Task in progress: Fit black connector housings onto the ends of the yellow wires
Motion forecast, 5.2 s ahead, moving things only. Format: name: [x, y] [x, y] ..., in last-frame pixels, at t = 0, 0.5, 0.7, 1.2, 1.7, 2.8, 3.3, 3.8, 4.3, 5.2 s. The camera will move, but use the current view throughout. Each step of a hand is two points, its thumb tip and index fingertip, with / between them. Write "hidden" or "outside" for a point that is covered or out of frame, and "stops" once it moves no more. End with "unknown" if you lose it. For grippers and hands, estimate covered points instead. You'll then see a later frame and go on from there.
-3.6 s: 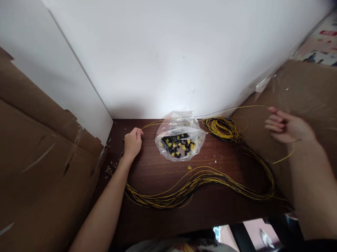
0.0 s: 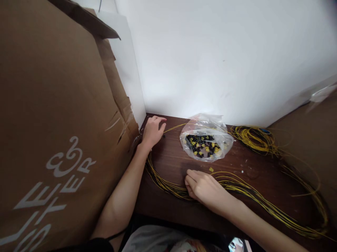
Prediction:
single yellow wire: [194, 174] [203, 145] [210, 144] [212, 143] [205, 157] [189, 173] [188, 174] [189, 174] [189, 173] [178, 175]
left hand: [164, 124]/[167, 121] [165, 127]/[169, 125] [167, 130]/[169, 131] [157, 139]/[163, 140] [151, 146]/[162, 143] [159, 141]/[161, 138] [158, 140]/[166, 136] [164, 136]/[167, 133] [174, 142]/[176, 135] [177, 141]/[179, 134]
right hand: [190, 181]/[191, 187] [206, 144]/[203, 144] [213, 144]/[210, 146] [217, 141]/[213, 145] [208, 149]/[207, 164] [191, 171]/[199, 177] [190, 171]/[199, 177] [192, 171]/[199, 177] [192, 167]/[188, 166] [173, 155]/[166, 147]

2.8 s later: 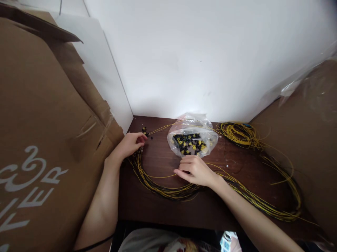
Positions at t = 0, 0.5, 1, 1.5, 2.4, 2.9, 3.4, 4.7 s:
single yellow wire: [178, 174] [177, 174] [178, 174] [178, 173] [166, 176] stops
small black connector housing: hidden [151, 138] [151, 138] hidden hidden [155, 148] [155, 149] [155, 151]
left hand: [145, 143]/[148, 141] [144, 143]/[152, 139] [150, 139]/[152, 135] [159, 144]/[161, 137] [161, 143]/[164, 135] [148, 149]/[155, 147] [150, 151]/[154, 151] [154, 149]/[158, 148]
right hand: [176, 171]/[185, 176] [176, 171]/[185, 176] [177, 171]/[185, 176] [177, 167]/[174, 166] [159, 157]/[151, 150] [161, 151]/[158, 146] [163, 150]/[159, 148] [162, 154]/[157, 153]

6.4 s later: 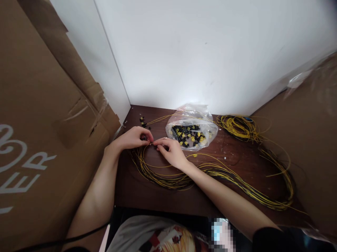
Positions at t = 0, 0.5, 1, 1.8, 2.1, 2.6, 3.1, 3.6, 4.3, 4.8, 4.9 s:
single yellow wire: [164, 167] [164, 166] [164, 166] [164, 166] [164, 166] [164, 166] [171, 166] [177, 163] [182, 153] [182, 155] [182, 152]
left hand: [150, 143]/[152, 143] [151, 144]/[153, 143] [152, 144]/[153, 142] [152, 143]/[152, 142] [152, 138]/[151, 140] [150, 135]/[150, 136] [167, 139]/[168, 146] [173, 138]/[171, 145] [173, 126]/[175, 128] [175, 129]/[174, 130] [173, 127]/[172, 127]
right hand: [159, 146]/[152, 145] [159, 145]/[151, 145] [160, 146]/[151, 143] [158, 147]/[151, 147] [156, 144]/[154, 148] [165, 136]/[161, 135] [184, 127]/[181, 119] [191, 127]/[189, 124] [175, 142]/[173, 144] [176, 139]/[173, 142] [177, 137]/[174, 141]

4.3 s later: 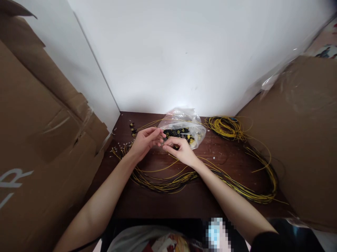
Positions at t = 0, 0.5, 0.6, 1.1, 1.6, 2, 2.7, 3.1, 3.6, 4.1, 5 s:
single yellow wire: [171, 157] [171, 160] [171, 156] [167, 143] [163, 141] [165, 142] [161, 140] [165, 142] [161, 140] [165, 142] [162, 140]
left hand: [161, 131]/[163, 133] [163, 135]/[163, 136] [160, 133]/[161, 133] [165, 137]/[165, 141] [156, 128]/[158, 131] [167, 141]/[166, 145] [154, 127]/[156, 132] [167, 141]/[167, 144] [153, 127]/[155, 130] [167, 140]/[168, 144] [159, 131]/[160, 133]

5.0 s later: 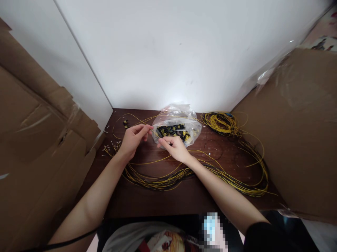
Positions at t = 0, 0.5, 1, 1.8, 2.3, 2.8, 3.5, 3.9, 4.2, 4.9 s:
single yellow wire: [156, 137] [159, 138] [153, 136] [154, 136] [159, 138] [159, 138] [154, 130] [151, 139] stops
left hand: [152, 127]/[154, 129] [159, 135]/[160, 139] [143, 123]/[144, 124] [148, 125]/[149, 126] [160, 135]/[161, 136] [158, 133]/[159, 136] [143, 122]/[143, 124] [143, 122]/[144, 124] stops
right hand: [159, 140]/[158, 149] [159, 141]/[157, 149] [160, 140]/[158, 148] [159, 141]/[157, 149] [159, 141]/[157, 149] [158, 142]/[157, 149] [164, 135]/[158, 140] [155, 151]/[157, 158] [152, 158]/[154, 166] [154, 151]/[151, 161]

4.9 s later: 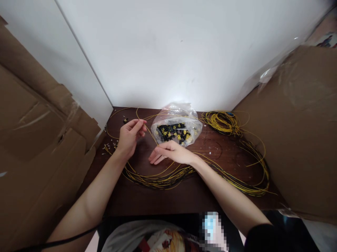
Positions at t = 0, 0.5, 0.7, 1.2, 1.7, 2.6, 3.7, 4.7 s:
single yellow wire: [153, 138] [157, 125] [158, 124] [159, 125] [155, 148] stops
left hand: [145, 122]/[146, 123] [141, 120]/[142, 121] [142, 120]/[144, 122] [146, 123]/[150, 129] [156, 131]/[157, 128] [160, 134]/[159, 132] stops
right hand: [155, 149]/[152, 160] [173, 127]/[170, 128] [175, 126]/[174, 125] [180, 122]/[179, 121] [162, 138]/[159, 137] [163, 137]/[161, 137] stops

